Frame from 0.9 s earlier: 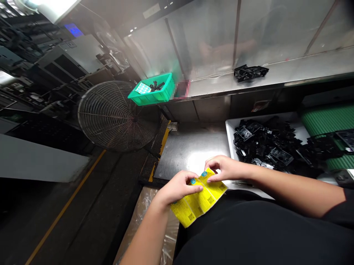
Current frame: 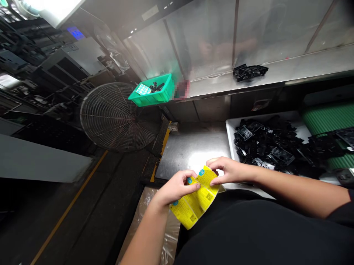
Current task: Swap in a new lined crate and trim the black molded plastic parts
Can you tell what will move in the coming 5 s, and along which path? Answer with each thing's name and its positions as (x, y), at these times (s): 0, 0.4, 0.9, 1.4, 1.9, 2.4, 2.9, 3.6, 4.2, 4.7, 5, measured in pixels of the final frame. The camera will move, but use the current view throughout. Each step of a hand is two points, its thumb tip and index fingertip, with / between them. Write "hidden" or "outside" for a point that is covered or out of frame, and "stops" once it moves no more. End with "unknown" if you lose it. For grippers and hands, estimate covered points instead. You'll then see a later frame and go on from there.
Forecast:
strip of yellow labels: (195, 201) (192, 206) (189, 214) (191, 213) (189, 180) (204, 71) (208, 83) (210, 78) (211, 69) (205, 73) (203, 83)
single yellow label: hidden hidden (212, 190) (216, 186) (240, 148) (263, 137) (267, 133) (256, 125) (227, 110) (176, 138) (172, 177)
left hand: (202, 186)/(199, 186) (207, 191)/(203, 189) (207, 195)/(206, 195) (207, 196)/(209, 195) (189, 159)/(187, 160) (205, 57)/(200, 60) (214, 78)/(208, 70) (206, 88)/(208, 86) (223, 112)/(220, 108) (177, 138)/(176, 139) (171, 179)/(169, 178)
right hand: (211, 188)/(214, 183) (209, 188)/(212, 186) (211, 192)/(209, 193) (212, 190)/(209, 190) (231, 155)/(229, 154) (253, 141)/(248, 140) (259, 135)/(254, 135) (249, 128)/(245, 129) (226, 115)/(222, 116) (204, 84)/(194, 84) (204, 80)/(196, 75)

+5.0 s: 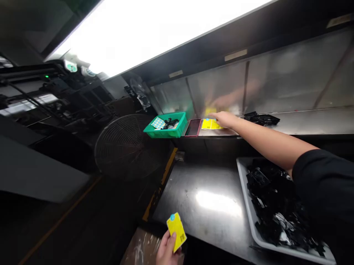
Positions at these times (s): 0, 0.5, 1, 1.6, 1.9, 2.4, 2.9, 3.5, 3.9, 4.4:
strip of yellow labels: (216, 124) (211, 137) hidden hidden hidden hidden hidden hidden hidden hidden
single yellow label: (176, 230) outside outside outside outside outside outside outside outside hidden
left hand: (175, 233)/(173, 230) outside outside outside outside outside outside outside outside outside
right hand: (216, 120)/(208, 115) (194, 165)/(194, 158) outside outside outside outside outside outside outside outside

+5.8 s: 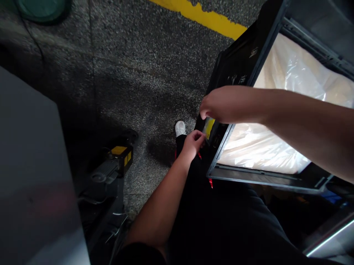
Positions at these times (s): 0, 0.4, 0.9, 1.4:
black crate with tied plastic liner: (288, 107) (288, 107) (292, 120) (297, 127)
left hand: (207, 134)/(204, 138) (210, 129)/(207, 125) (211, 110)/(207, 109) (222, 88)/(209, 85)
right hand: (206, 113)/(205, 118) (268, 91)/(259, 87) (339, 151)/(343, 149) (324, 135)/(320, 136)

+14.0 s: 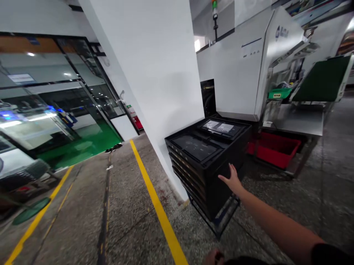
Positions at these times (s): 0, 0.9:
left hand: (231, 257)/(227, 255) (209, 172)/(206, 170)
right hand: (220, 174)/(227, 163) (212, 149)/(225, 139)

